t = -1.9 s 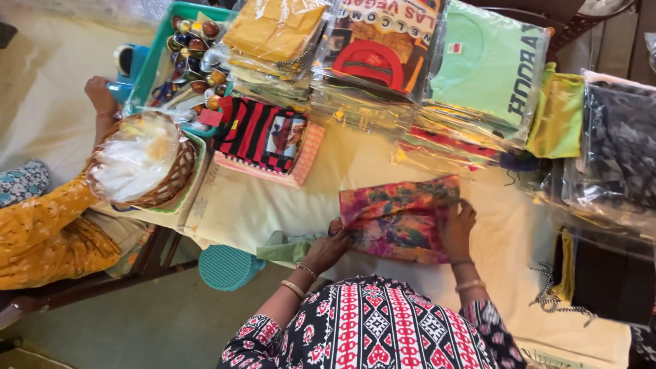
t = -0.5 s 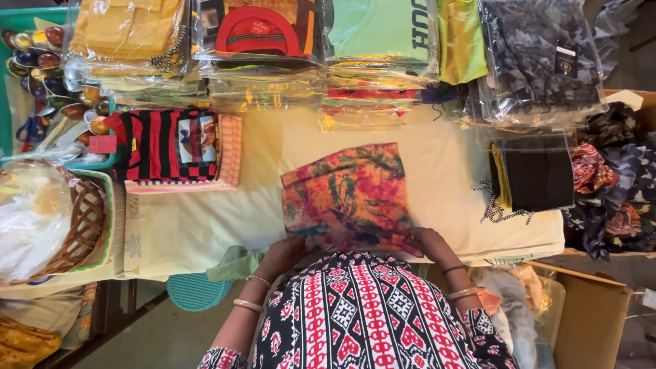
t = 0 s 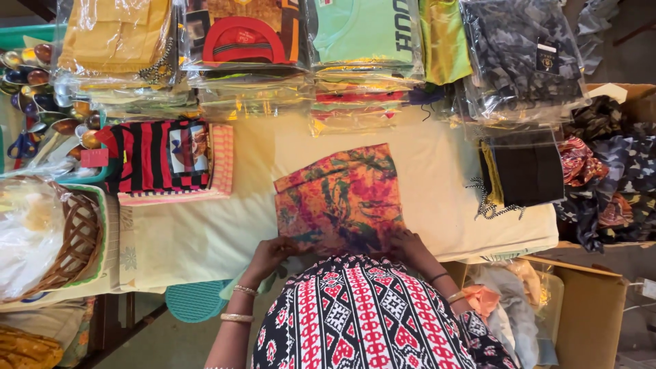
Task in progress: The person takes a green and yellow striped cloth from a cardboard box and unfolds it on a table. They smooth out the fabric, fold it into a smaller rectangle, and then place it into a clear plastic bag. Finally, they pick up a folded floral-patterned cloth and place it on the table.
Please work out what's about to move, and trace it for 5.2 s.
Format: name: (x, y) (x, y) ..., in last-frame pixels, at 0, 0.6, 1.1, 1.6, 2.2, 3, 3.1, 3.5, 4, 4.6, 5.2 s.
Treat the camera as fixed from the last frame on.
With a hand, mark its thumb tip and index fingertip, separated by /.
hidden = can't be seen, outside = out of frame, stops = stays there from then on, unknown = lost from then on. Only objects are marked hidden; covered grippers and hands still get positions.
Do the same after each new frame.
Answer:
pink floral-patterned cloth: (340, 201) (339, 191) (334, 184) (336, 191) (341, 172) (350, 170) (348, 175) (347, 177) (325, 180) (300, 188) (304, 187)
left hand: (292, 252)/(294, 250) (274, 194)/(273, 188) (284, 225)/(270, 220) (290, 238)/(283, 240) (279, 199)/(274, 201) (288, 221)/(281, 222) (291, 229)/(284, 228) (293, 231)/(284, 231) (304, 230)/(303, 214) (299, 220)/(296, 219) (290, 221)/(282, 223)
right hand: (391, 253)/(390, 248) (383, 176)/(381, 174) (382, 196)/(391, 179) (393, 207)/(402, 193) (402, 184)/(400, 175) (403, 198)/(397, 189) (404, 203)/(397, 195) (399, 201)/(405, 184) (368, 194)/(370, 178) (319, 219)/(313, 206) (350, 222)/(344, 211)

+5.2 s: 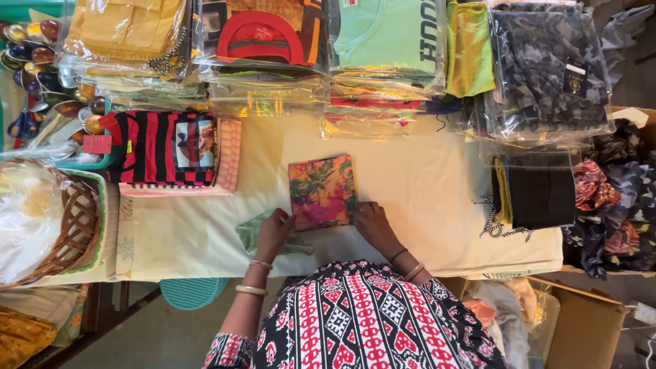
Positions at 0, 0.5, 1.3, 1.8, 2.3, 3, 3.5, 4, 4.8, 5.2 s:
pink floral-patterned cloth: (322, 192) (330, 207) (330, 207) (330, 207) (330, 207) (330, 207) (330, 207) (327, 188) (361, 196) (455, 184)
small light green cloth: (256, 234) (304, 198) (318, 180) (319, 175) (325, 165) (386, 146) (402, 161) stops
left hand: (294, 216)/(286, 217) (301, 173)/(298, 162) (282, 164)/(287, 155) (311, 191)/(307, 167) (311, 177)/(309, 169) (309, 178)/(305, 173) (314, 227)/(309, 207) (306, 217)/(310, 194) (315, 202)/(304, 187) (326, 196)/(331, 189)
right hand: (355, 223)/(350, 211) (314, 216)/(308, 201) (332, 178)/(328, 160) (344, 173)/(340, 154) (333, 176)/(336, 147) (404, 153)/(400, 141) (380, 196)/(383, 174) (343, 204)/(348, 181) (347, 215)/(336, 187) (381, 212)/(378, 184)

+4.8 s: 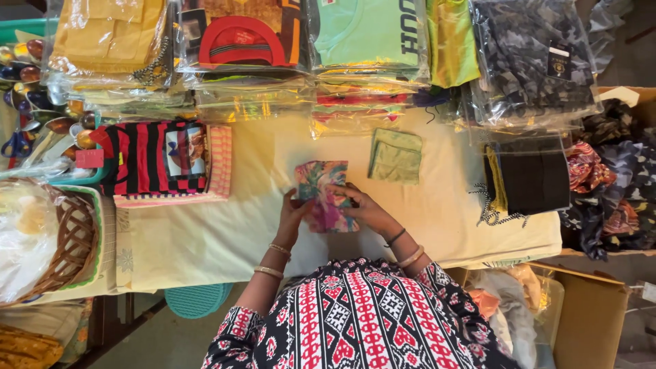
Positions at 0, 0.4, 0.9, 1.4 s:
pink floral-patterned cloth: (327, 196) (408, 178) (500, 145) (515, 111)
left hand: (309, 203)/(298, 188) (319, 195)/(324, 189) (355, 161)/(351, 159) (410, 131)/(413, 116)
right hand: (340, 214)/(327, 187) (374, 208)/(368, 181) (400, 200)/(402, 195) (401, 181)/(400, 178)

